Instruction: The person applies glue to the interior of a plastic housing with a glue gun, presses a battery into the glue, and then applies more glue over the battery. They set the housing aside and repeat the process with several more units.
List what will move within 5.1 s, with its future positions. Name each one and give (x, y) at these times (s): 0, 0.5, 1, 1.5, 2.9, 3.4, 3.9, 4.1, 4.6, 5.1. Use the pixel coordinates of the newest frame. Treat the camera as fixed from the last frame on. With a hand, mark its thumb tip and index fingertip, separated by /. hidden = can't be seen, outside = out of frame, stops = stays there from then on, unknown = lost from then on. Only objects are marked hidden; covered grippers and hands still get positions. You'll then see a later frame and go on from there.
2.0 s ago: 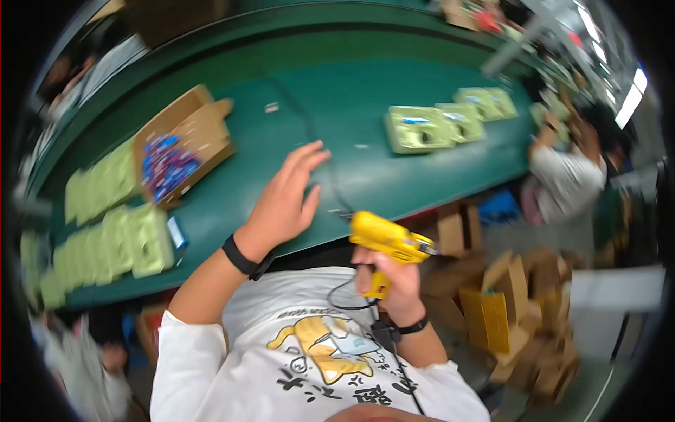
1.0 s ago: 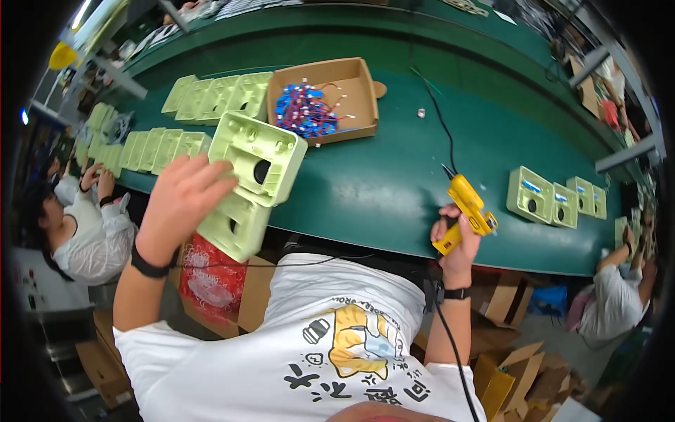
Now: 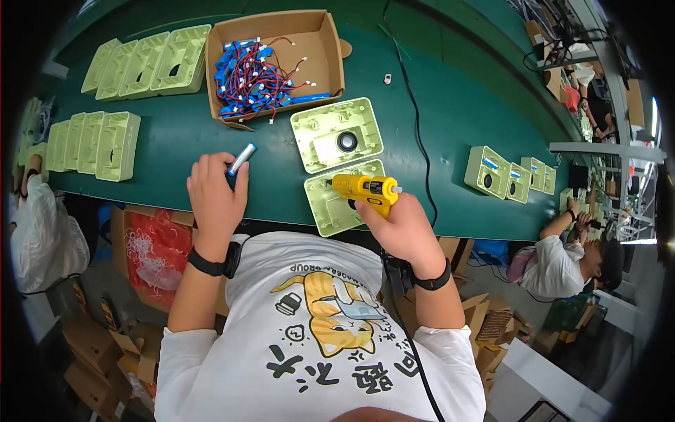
yellow glue gun: (365, 190) (381, 196) (385, 208) (379, 213) (377, 223) (377, 221) (377, 221) (378, 220) (383, 217) (363, 213)
blue battery with wire: (241, 159) (290, 186) (327, 191) (330, 182) (337, 186) stops
left hand: (245, 166)/(230, 161) (284, 196)/(279, 179) (318, 199)/(322, 184) (328, 195)/(317, 185) (334, 194)/(320, 187) (322, 189)/(313, 186) (321, 185)/(312, 171) (326, 184)/(316, 171) (323, 186)/(315, 170) (315, 199)/(316, 190)
right hand: (357, 205)/(365, 207) (374, 214)/(373, 210) (376, 222)/(381, 221) (369, 225)/(376, 226) (369, 238)/(375, 235) (370, 235)/(375, 235) (364, 230)/(370, 232) (365, 228)/(368, 230) (370, 226)/(374, 226) (354, 227)/(358, 225)

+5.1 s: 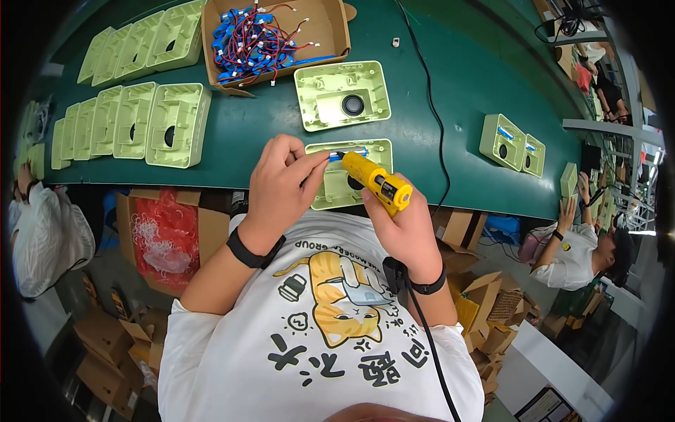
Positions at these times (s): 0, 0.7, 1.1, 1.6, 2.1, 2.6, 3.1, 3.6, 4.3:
yellow glue gun: (374, 179) (365, 184) (367, 186) (379, 186) (488, 228) (486, 241) (457, 159) (446, 151) (494, 131)
light green plastic housing: (343, 176) (345, 178) (347, 178) (346, 178) (415, 174) (494, 138) (534, 157) stops
blue battery with wire: (347, 153) (347, 154) (347, 154) (346, 154) (417, 154) (497, 128) (538, 152) stops
left hand: (322, 167)/(324, 156) (318, 175)/(315, 170) (319, 176)/(314, 172) (319, 182)/(314, 163) (389, 199)/(405, 146) (470, 144)/(494, 121) outside unknown
right hand: (365, 195)/(370, 193) (357, 202)/(364, 202) (356, 202)/(365, 202) (366, 201)/(371, 197) (477, 247)/(462, 223) (479, 254)/(466, 246) (445, 162)/(439, 154) (432, 155)/(430, 147) (469, 146)/(483, 135)

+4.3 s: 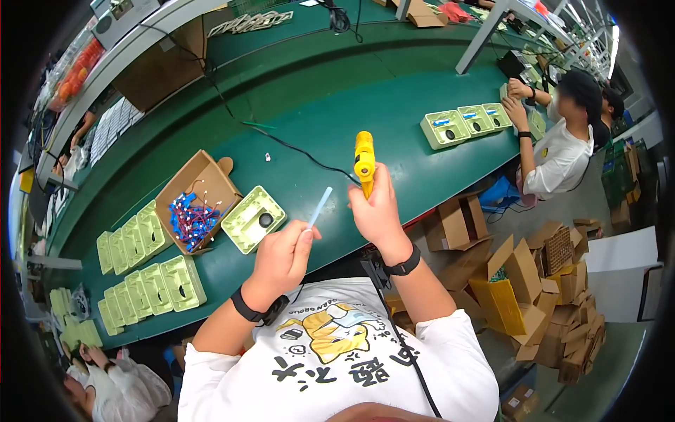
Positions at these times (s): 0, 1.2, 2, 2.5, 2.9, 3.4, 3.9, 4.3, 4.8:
yellow glue gun: (365, 158) (277, 242) (307, 224) stops
light green plastic housing: (253, 219) (270, 254) (260, 251) (260, 248) stops
blue battery with wire: (228, 209) (228, 209) (228, 209) (228, 209) (228, 209) (228, 209) (239, 206) (213, 178) (256, 244)
translucent glue stick: (319, 209) (281, 212) stops
left hand: (307, 232)/(313, 237) (278, 279)/(235, 248) (285, 279)/(227, 243) (288, 278)/(233, 239) (289, 280)/(234, 243) (228, 238)/(209, 222) (228, 213)/(224, 210) (211, 192)/(210, 191) (253, 251)/(247, 248)
right hand: (353, 187)/(361, 167) (276, 255)/(287, 251) (303, 239)/(308, 236) stops

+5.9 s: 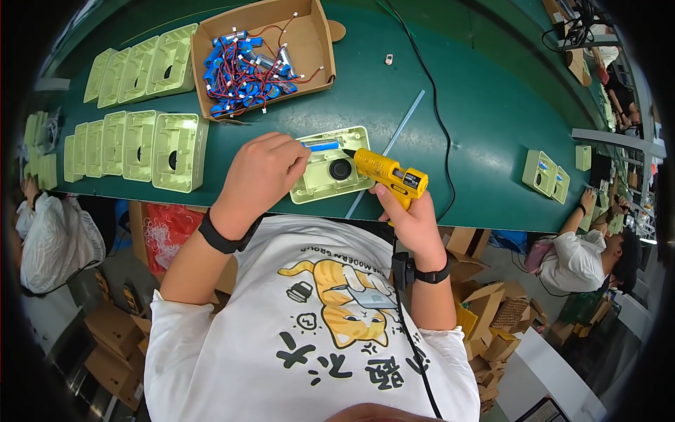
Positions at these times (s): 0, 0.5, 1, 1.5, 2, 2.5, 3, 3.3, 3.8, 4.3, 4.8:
yellow glue gun: (389, 174) (390, 173) (389, 174) (389, 171) (383, 179) (381, 179) (404, 185) (406, 187) (406, 189) (375, 182) (382, 180)
light green plastic housing: (330, 165) (330, 165) (330, 165) (330, 165) (330, 165) (336, 160) (353, 171) (356, 165) stops
blue battery with wire: (322, 147) (325, 145) (330, 144) (331, 143) (333, 145) (331, 143) (346, 154) (352, 148) stops
left hand: (303, 159)/(300, 155) (309, 161)/(309, 155) (314, 159)/(318, 147) (315, 154)/(318, 142) (312, 160)/(316, 148) (310, 177)/(317, 154) (327, 217)/(341, 165) (326, 206)/(344, 158) (327, 202)/(340, 158) (333, 202)/(328, 164) (332, 203)/(329, 163)
right hand: (376, 187)/(375, 179) (377, 186)/(373, 180) (375, 187)/(376, 179) (375, 183)/(372, 175) (373, 193)/(379, 194) (370, 192)/(375, 194) (389, 192)/(393, 190) (391, 194)/(394, 192) (393, 199)/(398, 200) (367, 201)/(374, 195) (371, 194)/(379, 193)

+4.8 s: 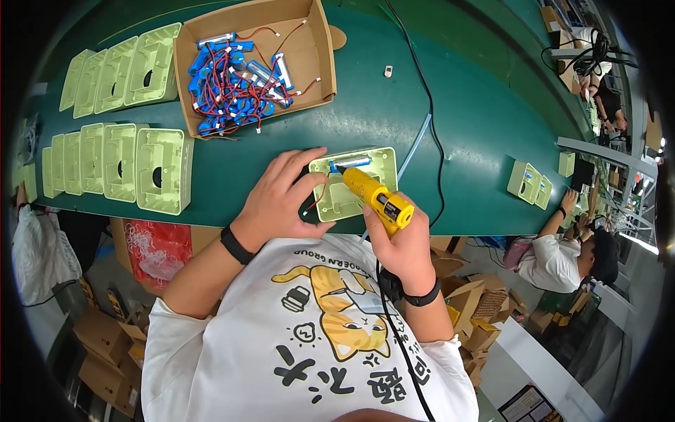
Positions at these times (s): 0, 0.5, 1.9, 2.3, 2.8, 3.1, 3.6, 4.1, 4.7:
yellow glue gun: (377, 197) (376, 199) (457, 197) (462, 171) (464, 175) (465, 173) (486, 170) (486, 164) (477, 172)
light green plastic housing: (353, 184) (354, 183) (539, 150) stops
light green plastic housing: (164, 170) (164, 170) (164, 170) (164, 170) (164, 170) (164, 170) (164, 170) (171, 167) (326, 162)
light green plastic housing: (121, 161) (121, 161) (121, 161) (121, 161) (121, 161) (121, 161) (121, 161) (137, 206) (317, 227)
blue battery with wire: (350, 162) (349, 162) (533, 137) stops
translucent glue stick: (400, 175) (400, 175) (376, 154) (373, 179) (396, 203) (407, 202) (502, 249) (520, 260) (520, 260)
left hand: (324, 218)/(323, 179) (326, 216)/(322, 178) (361, 164)/(358, 154) (366, 181)/(359, 170) (383, 205)/(376, 198) (392, 191)/(389, 202) (174, 119)/(175, 107) (142, 186)/(148, 178) (310, 205)/(309, 196)
right hand: (365, 212)/(372, 210) (364, 212)/(369, 208) (435, 207)/(439, 190) (441, 182)/(459, 174) (441, 191)/(470, 181) (442, 189)/(474, 180) (466, 172)/(471, 165) (469, 169)/(469, 156) (459, 186)/(454, 171)

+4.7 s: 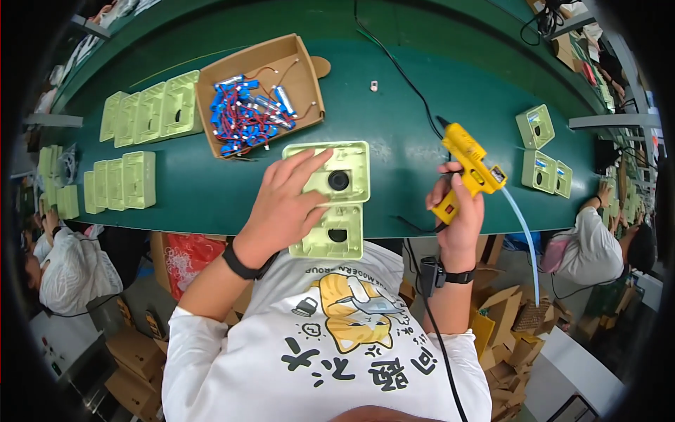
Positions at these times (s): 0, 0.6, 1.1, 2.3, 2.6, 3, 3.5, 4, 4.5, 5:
yellow glue gun: (471, 161) (366, 209) (370, 207) (411, 222) stops
light green plastic housing: (329, 172) (352, 152) stops
light green plastic housing: (327, 231) (341, 214) (341, 214) (362, 220) (361, 220) (345, 216) stops
translucent glue stick: (530, 242) (478, 219) (483, 211) (494, 257) (495, 262) (493, 254) (490, 255) stops
blue battery with wire: (285, 101) (285, 101) (285, 101) (285, 101) (285, 101) (285, 101) (268, 96) (249, 91) (282, 185) (270, 185)
left hand: (320, 212)/(318, 204) (306, 196)/(302, 181) (312, 203)/(309, 179) (348, 254)/(344, 195) (345, 255)/(340, 194) (326, 245)/(318, 184) (281, 94)/(271, 87) (262, 93)/(269, 92) (253, 173)/(270, 176) (265, 190)/(262, 176)
right hand: (455, 177)/(449, 165) (360, 226)/(364, 213) (362, 224)/(366, 220) (397, 233)/(402, 228) (396, 233)/(401, 226) (396, 234)/(401, 230) (394, 232)/(398, 229) (394, 232)/(398, 228) stops

